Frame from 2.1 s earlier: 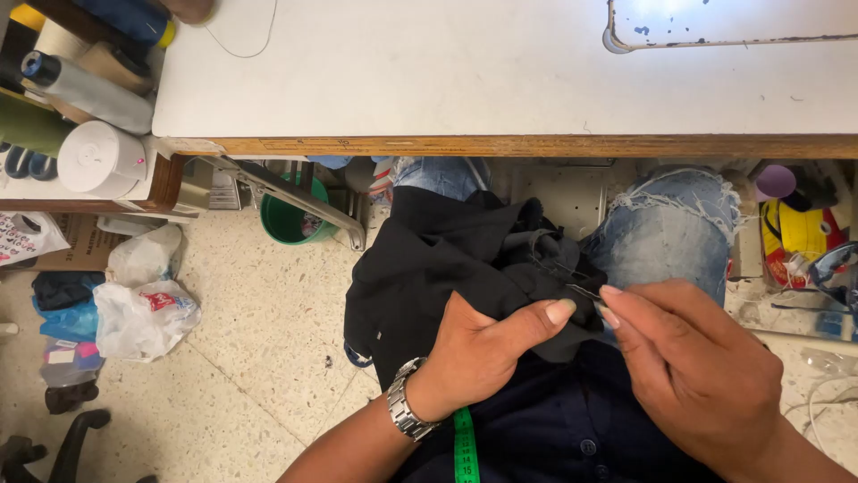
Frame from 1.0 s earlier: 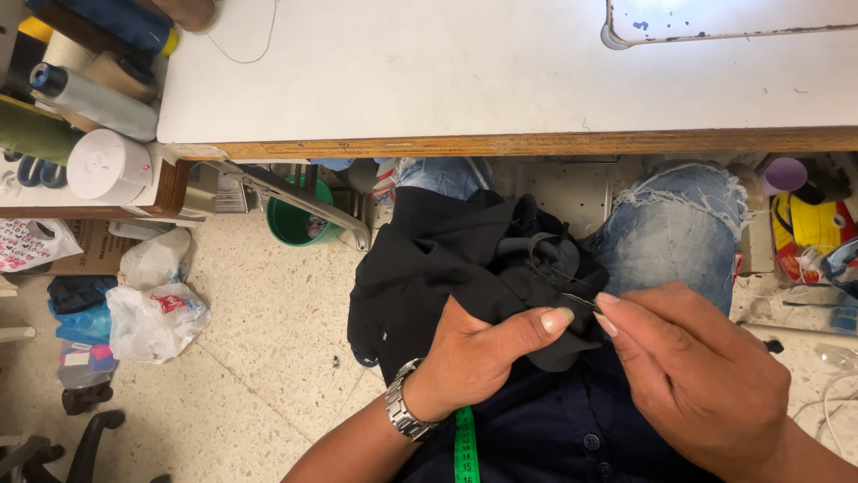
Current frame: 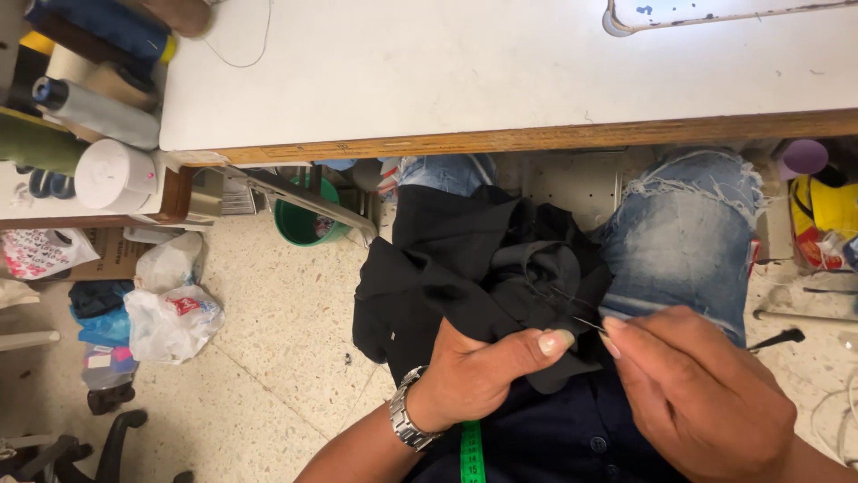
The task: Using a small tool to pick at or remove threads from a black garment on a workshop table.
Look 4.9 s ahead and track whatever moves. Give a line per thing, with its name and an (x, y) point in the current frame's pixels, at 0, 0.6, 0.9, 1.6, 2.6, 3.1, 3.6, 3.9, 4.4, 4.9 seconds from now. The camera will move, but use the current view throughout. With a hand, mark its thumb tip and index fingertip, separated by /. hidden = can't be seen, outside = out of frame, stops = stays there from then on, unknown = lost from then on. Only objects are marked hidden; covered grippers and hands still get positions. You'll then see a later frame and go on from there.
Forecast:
black garment: (466, 276) (466, 275) (458, 276) (456, 284) (433, 240) (435, 224) (437, 210) (421, 219) (429, 225) (442, 206)
small metal blade: (593, 325) (596, 322) (580, 319) (579, 326) (558, 255) (557, 222) (556, 188) (554, 184) (553, 191) (568, 230)
left hand: (565, 337)/(557, 344) (565, 337)/(554, 341) (563, 338)/(561, 342) (563, 346)/(567, 287) (517, 258)/(522, 288) unknown
right hand: (619, 331)/(612, 325) (623, 334)/(617, 316) (605, 331)/(600, 313) (598, 384)/(593, 330) (540, 270)/(544, 245) unknown

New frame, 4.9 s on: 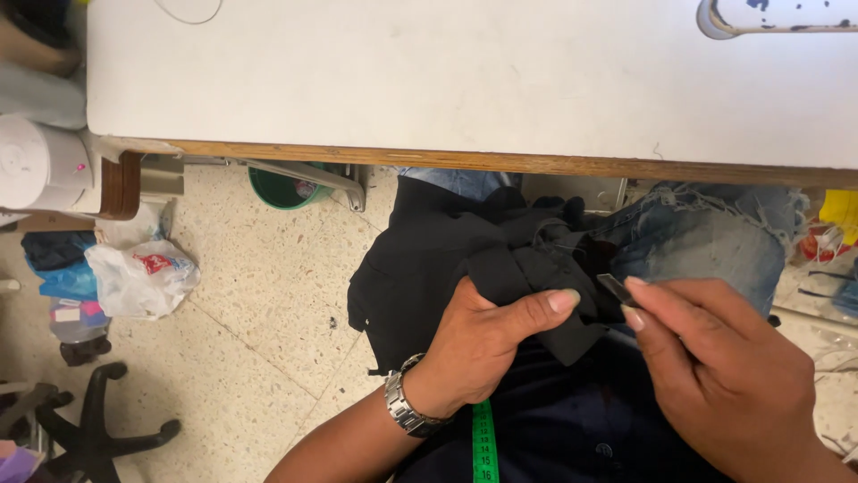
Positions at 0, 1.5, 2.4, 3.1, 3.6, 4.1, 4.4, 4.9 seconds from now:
black garment: (472, 263) (488, 261) (494, 264) (502, 266) (510, 268) (515, 272) (509, 272) (491, 275)
small metal blade: (618, 291) (600, 295) (594, 300) (615, 316) (619, 309) (617, 311) (613, 306) (663, 294)
left hand: (573, 297)/(562, 315) (582, 306)/(584, 310) (580, 317)/(584, 299) (574, 315)/(576, 299) (605, 324)/(597, 315) (603, 328)/(594, 321) (589, 327)/(580, 309) (587, 327)/(586, 312)
right hand: (634, 318)/(635, 281) (623, 322)/(619, 295) (621, 326)/(618, 296) (636, 359)/(634, 312) (640, 347)/(639, 304) (638, 337)/(639, 307) (635, 335)/(632, 299) (604, 309)/(623, 257)

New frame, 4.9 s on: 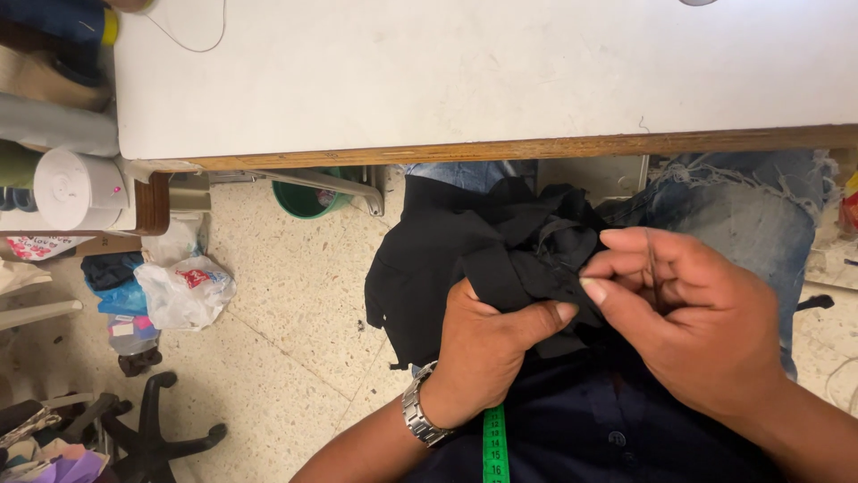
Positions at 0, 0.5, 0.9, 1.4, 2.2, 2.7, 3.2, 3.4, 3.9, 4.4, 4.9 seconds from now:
black garment: (480, 260) (482, 262) (484, 264) (469, 277) (490, 309) (498, 300) (499, 297) (499, 298) (502, 301) stops
small metal blade: (652, 268) (683, 281) (682, 291) (681, 286) (721, 303) (678, 310) (612, 327) (611, 327) (609, 332) (624, 346) (656, 277)
left hand: (575, 306)/(572, 290) (580, 313)/(572, 305) (586, 318)/(582, 297) (568, 310)/(556, 290) (599, 345)/(597, 328) (582, 329)/(555, 344) (578, 338)/(581, 315) (583, 341)/(582, 330) (588, 347)/(589, 312) (583, 357)/(590, 305) (582, 334)/(568, 346)
right hand: (594, 287)/(609, 234) (613, 295)/(619, 234) (612, 289)/(617, 253) (602, 285)/(614, 255) (642, 298)/(655, 253) (695, 354)/(669, 304) (648, 357)/(650, 328) (647, 357)/(647, 329) (656, 349)/(647, 335) (660, 358)/(659, 351) (630, 315)/(652, 264)

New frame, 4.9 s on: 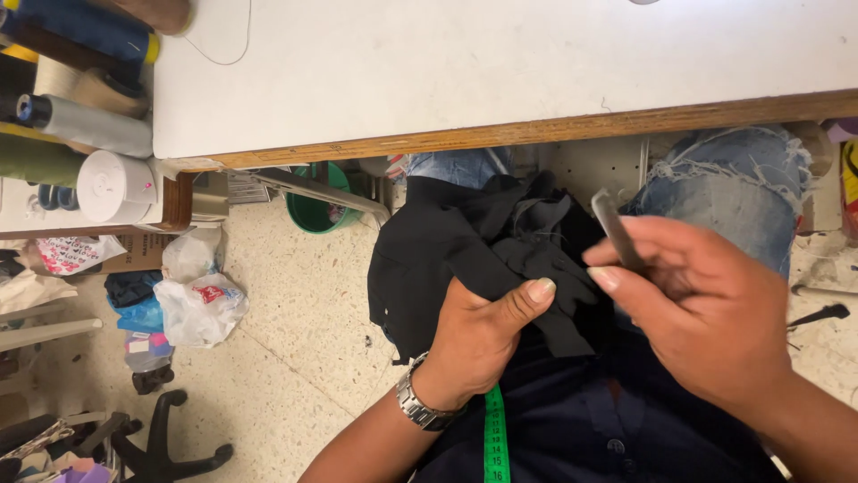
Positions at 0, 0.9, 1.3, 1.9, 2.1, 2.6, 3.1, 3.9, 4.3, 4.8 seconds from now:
black garment: (483, 258) (475, 257) (477, 256) (482, 256) (482, 254) (480, 255) (478, 257) (483, 257) (468, 255) (461, 257)
small metal blade: (618, 233) (632, 259) (602, 274) (601, 277) (593, 276) (615, 276) (586, 277) (655, 288) (627, 240) (640, 249)
left hand: (550, 282)/(540, 296) (570, 274)/(518, 317) (570, 282)/(577, 282) (576, 289)/(575, 297) (571, 292)/(578, 280) (559, 287)/(562, 285) (563, 295)/(575, 284) (553, 296)/(553, 301) (546, 298)/(555, 279) (552, 297)/(562, 263)
right hand: (597, 270)/(613, 221) (639, 282)/(649, 247) (631, 297)/(629, 267) (636, 291)/(629, 272) (626, 291)/(621, 274) (640, 295)/(639, 270) (616, 292)/(613, 272) (658, 302)/(666, 276) (570, 281)/(578, 229) (579, 264)/(600, 223)

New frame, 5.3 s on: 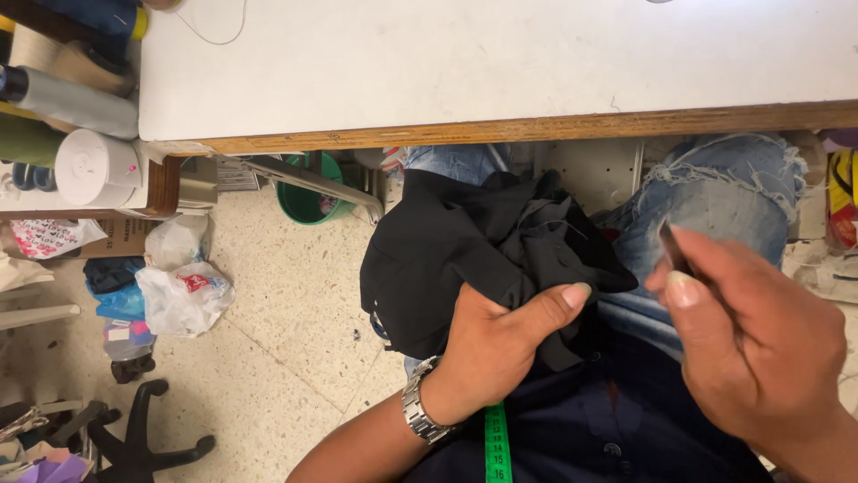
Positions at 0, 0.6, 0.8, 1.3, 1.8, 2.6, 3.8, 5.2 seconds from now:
black garment: (480, 252) (485, 257) (483, 257) (488, 256) (495, 254) (459, 245) (453, 246) (450, 247)
small metal blade: (677, 255) (601, 282) (599, 283) (600, 285) (593, 281) hidden (661, 256) (550, 240)
left hand: (586, 286)/(571, 308) (579, 289)/(575, 300) (577, 292)/(584, 292) (580, 296)/(584, 295) (583, 305)/(588, 287) (501, 248)/(511, 239) (491, 235)/(489, 228) (525, 246)/(530, 237)
right hand: (681, 278)/(666, 230) (625, 302)/(624, 276) (627, 301)/(627, 276) (631, 302)/(624, 282) (623, 302)/(621, 279) (565, 298)/(579, 232) (640, 286)/(662, 240) (571, 257)/(566, 235)

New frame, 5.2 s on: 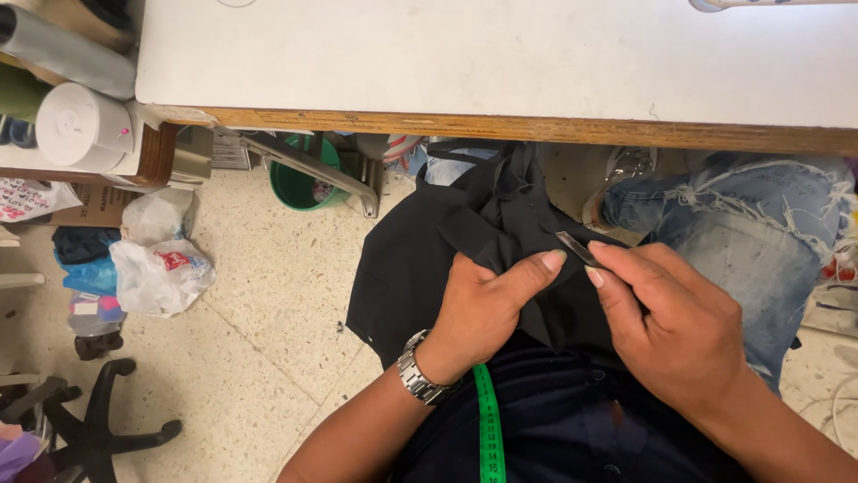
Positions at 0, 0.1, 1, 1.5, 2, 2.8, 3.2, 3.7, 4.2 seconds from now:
black garment: (476, 248) (475, 247) (481, 254) (482, 257) (478, 256) (489, 259) (494, 254) (505, 252) (513, 254)
small metal blade: (579, 250) (577, 247) (587, 265) (611, 279) (587, 281) (623, 278) (605, 268) (628, 274) (625, 285)
left hand: (557, 254)/(562, 245) (557, 255)/(563, 246) (567, 275)/(566, 272) (566, 292)/(567, 292) (567, 295)/(572, 290) (544, 282)/(527, 292) (598, 284)/(596, 272) (581, 268)/(531, 298) (589, 273)/(549, 311)
right hand: (600, 269)/(597, 246) (599, 267)/(595, 244) (615, 283)/(606, 263) (633, 301)/(632, 276) (620, 293)/(612, 277) (639, 301)/(642, 273) (616, 292)/(613, 265) (636, 299)/(632, 274) (637, 302)/(639, 280)

